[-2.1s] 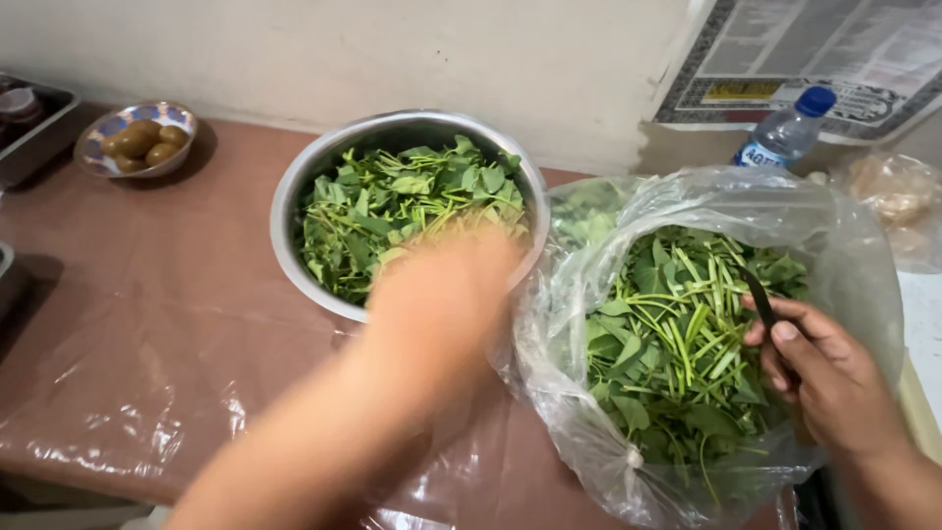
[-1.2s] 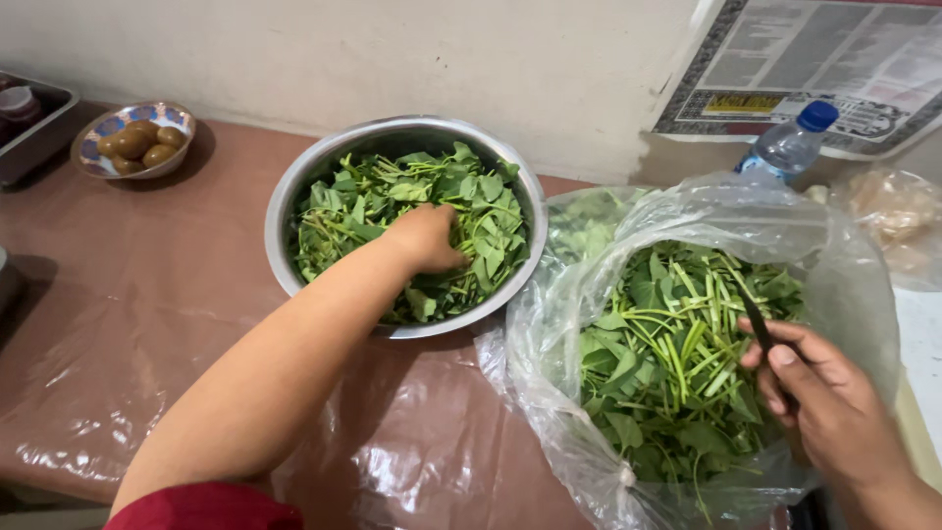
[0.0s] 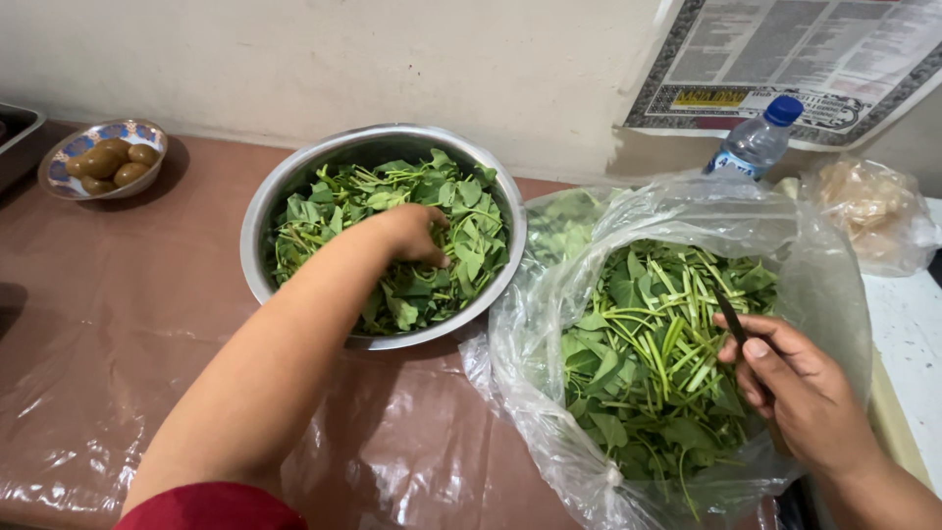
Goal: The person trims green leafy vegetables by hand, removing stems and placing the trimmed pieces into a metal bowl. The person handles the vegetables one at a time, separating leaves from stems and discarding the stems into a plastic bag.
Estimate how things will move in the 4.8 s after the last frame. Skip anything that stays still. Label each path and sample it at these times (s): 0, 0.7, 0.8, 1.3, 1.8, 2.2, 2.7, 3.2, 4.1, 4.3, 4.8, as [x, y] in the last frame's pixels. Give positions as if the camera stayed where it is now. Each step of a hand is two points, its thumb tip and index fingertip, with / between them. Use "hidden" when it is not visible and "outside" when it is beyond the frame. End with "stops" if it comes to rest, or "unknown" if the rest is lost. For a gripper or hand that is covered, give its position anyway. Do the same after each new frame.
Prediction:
bunch of green leafy stems: [447, 236] [447, 236] [447, 236] [447, 236] [453, 224] [458, 226] [457, 235] [457, 239] [456, 236] [441, 210] [408, 186]
left hand: [444, 270]/[447, 224] [447, 268]/[444, 221] [448, 266]/[444, 222] [457, 266]/[442, 221] [449, 248]/[431, 194] [452, 260]/[438, 203] [456, 282]/[452, 214] [455, 279]/[455, 215] [450, 260]/[445, 225] [448, 227]/[438, 197] [409, 162]/[399, 142]

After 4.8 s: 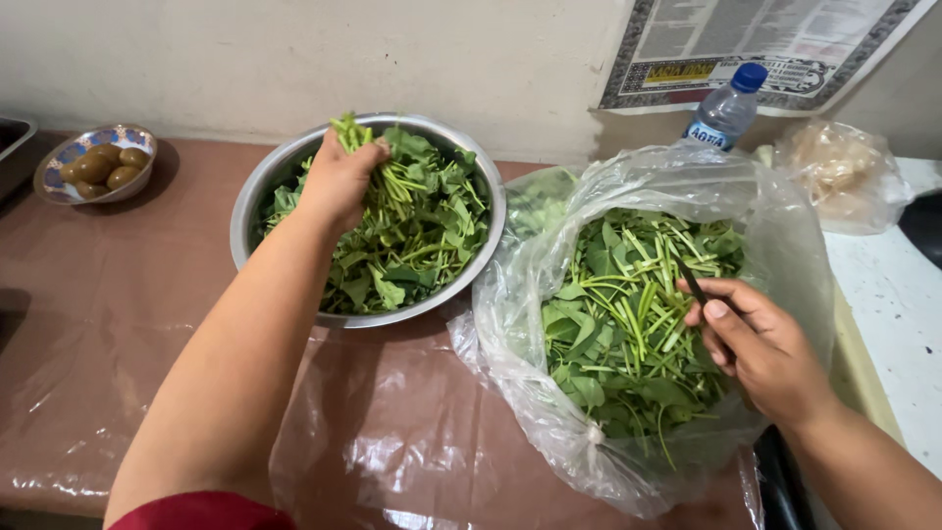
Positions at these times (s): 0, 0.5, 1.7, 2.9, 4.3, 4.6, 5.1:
small knife with dark blade and wooden handle: [702, 300] [708, 311] [700, 265] [708, 301] [716, 293] [696, 316] [673, 325]
bunch of green leafy stems: [380, 168] [497, 200] [629, 274] [633, 278] [623, 273] [613, 270] [612, 268]
left hand: [381, 146]/[370, 128] [483, 162]/[505, 167] [638, 249]/[632, 221] [633, 250]/[616, 228] [610, 238]/[593, 223] [589, 233]/[577, 225] [587, 232]/[589, 229]
right hand: [713, 310]/[687, 287] [720, 307]/[684, 287] [665, 267]/[664, 256] [669, 301]/[677, 258] [676, 298]/[699, 263] [649, 331]/[672, 302] [630, 333]/[648, 301]

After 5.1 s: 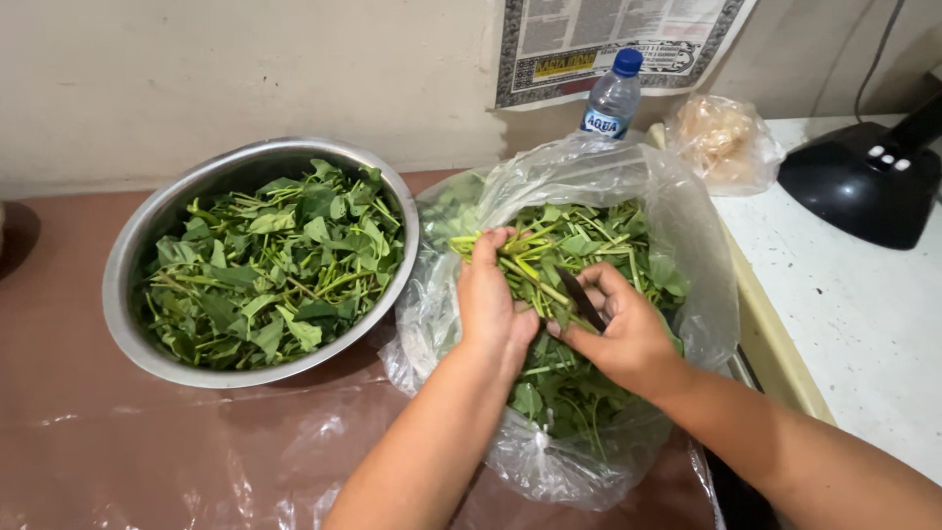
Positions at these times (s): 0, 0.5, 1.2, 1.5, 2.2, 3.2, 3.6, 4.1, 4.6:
small knife with dark blade and wooden handle: [592, 314] [645, 282] [660, 263] [664, 262] [673, 255] [691, 250] [702, 248] [681, 254] [683, 244]
bunch of green leafy stems: [528, 266] [517, 267] [542, 273] [537, 283] [547, 283] [524, 276] [528, 275] [550, 272] [544, 279]
left hand: [497, 234]/[500, 231] [488, 231]/[487, 227] [522, 238]/[523, 233] [524, 247]/[547, 250] [548, 264]/[541, 219] [521, 259]/[532, 230] [543, 248]/[539, 232] [590, 282]/[575, 260] [566, 256]/[570, 253]
right hand: [554, 328]/[565, 294] [602, 306]/[586, 275] [614, 255]/[614, 256] [619, 250]/[617, 252] [630, 242]/[629, 244] [649, 232]/[650, 234] [659, 229]/[658, 230] [637, 246]/[630, 248] [647, 238]/[646, 229]

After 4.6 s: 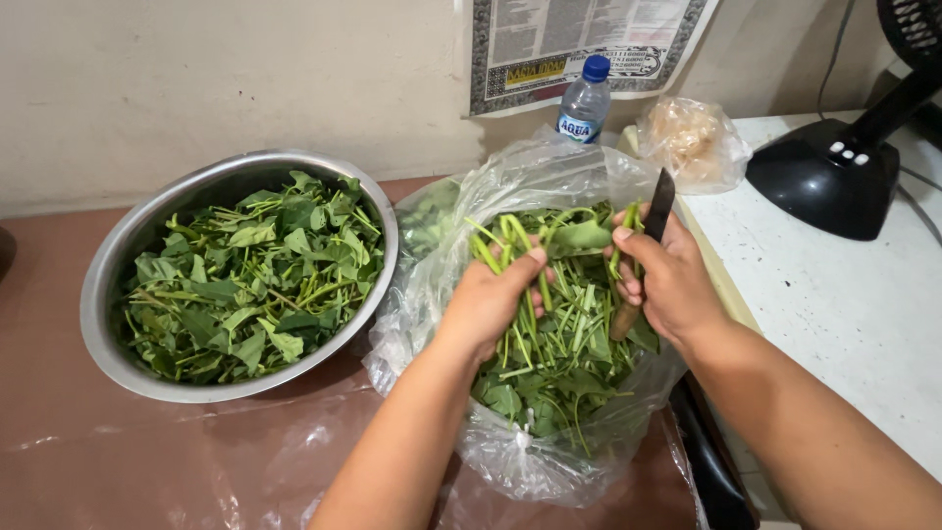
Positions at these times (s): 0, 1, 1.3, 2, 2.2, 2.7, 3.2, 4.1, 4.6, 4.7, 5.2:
small knife with dark blade and wooden handle: [649, 240] [631, 274] [633, 269] [618, 261] [600, 281] [588, 294] [591, 288] [592, 296] [603, 286] [607, 286] [599, 298]
bunch of green leafy stems: [520, 280] [522, 286] [522, 286] [520, 279] [512, 277] [519, 284] [526, 293] [528, 286] [538, 288] [539, 288] [533, 305]
left hand: [539, 257]/[543, 254] [548, 264]/[554, 274] [558, 281]/[546, 270] [547, 269]/[533, 216] [535, 254]/[524, 215] [536, 253]/[523, 227] [544, 262]/[530, 251] [547, 260]/[543, 241] [557, 261]/[556, 243] [562, 263]/[561, 242] [549, 280]/[550, 262]
right hand: [615, 236]/[615, 227] [585, 287]/[569, 264] [584, 289]/[591, 256] [626, 234]/[579, 223] [602, 266]/[565, 251] [594, 297]/[572, 254] [597, 296]/[576, 260] [599, 306]/[576, 260] [606, 295]/[582, 258] [606, 289]/[584, 256] [594, 301]/[570, 262]

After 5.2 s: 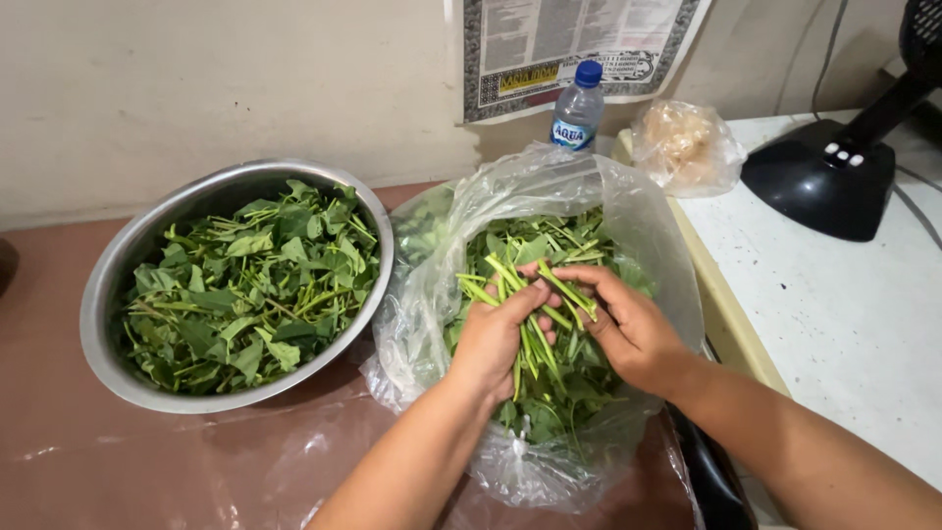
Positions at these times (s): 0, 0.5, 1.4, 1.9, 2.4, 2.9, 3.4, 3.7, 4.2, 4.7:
small knife with dark blade and wooden handle: [586, 305] [580, 308] [589, 311] [591, 311] [607, 297] [612, 308] [620, 285] [626, 272] [591, 272] [492, 219]
bunch of green leafy stems: [523, 312] [520, 314] [531, 321] [537, 325] [514, 310] [533, 319] [529, 318] [525, 313] [515, 306] [525, 310]
left hand: [538, 287]/[539, 269] [537, 288]/[533, 266] [549, 298]/[544, 283] [559, 302]/[554, 294] [532, 292]/[541, 265] [563, 323]/[569, 289] [555, 325]/[558, 288] [542, 315]/[540, 300] [531, 315]/[513, 289] [529, 327]/[513, 296]
right hand: [581, 308]/[557, 270] [577, 313]/[553, 273] [600, 329]/[560, 272] [576, 310]/[554, 282] [592, 303]/[575, 256] [571, 317]/[565, 296] [586, 292]/[581, 287] [592, 275]/[586, 269] [553, 275]/[551, 266] [450, 241]/[454, 232]

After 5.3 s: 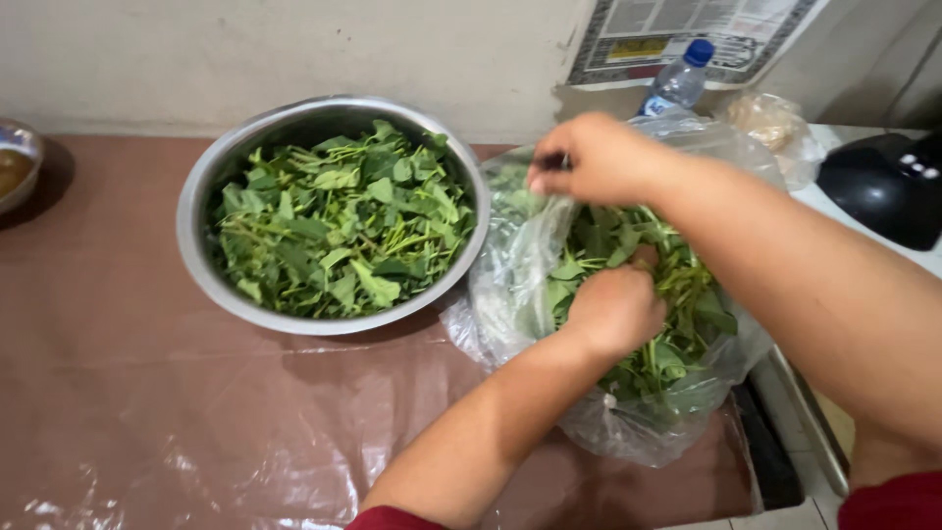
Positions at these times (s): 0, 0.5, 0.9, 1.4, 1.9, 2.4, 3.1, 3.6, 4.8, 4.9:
small knife with dark blade and wooden handle: [561, 162] [775, 85] [594, 125] [480, 137] [482, 148] [538, 66] [720, 270] [748, 282] [720, 286] [725, 285]
bunch of green leafy stems: [670, 280] [659, 283] [667, 284] [667, 285] [668, 285] [668, 286] [653, 259] [643, 258] [629, 266] [629, 266]
left hand: [653, 302]/[641, 265] [651, 298]/[638, 274] [656, 298]/[645, 268] [676, 303]/[674, 281] [676, 302]/[671, 275] [671, 299]/[650, 273] [679, 231]/[669, 225] [665, 228]/[663, 231] [642, 228]/[640, 218] [641, 229]/[639, 217]
right hand: [536, 193]/[534, 182] [722, 102]/[724, 95] [574, 151]/[576, 139] [477, 167]/[482, 153] [474, 178]/[487, 164] [509, 64]/[500, 52] [686, 278]/[692, 256] [758, 259]/[715, 240] [732, 301]/[702, 261] [738, 299]/[708, 259]

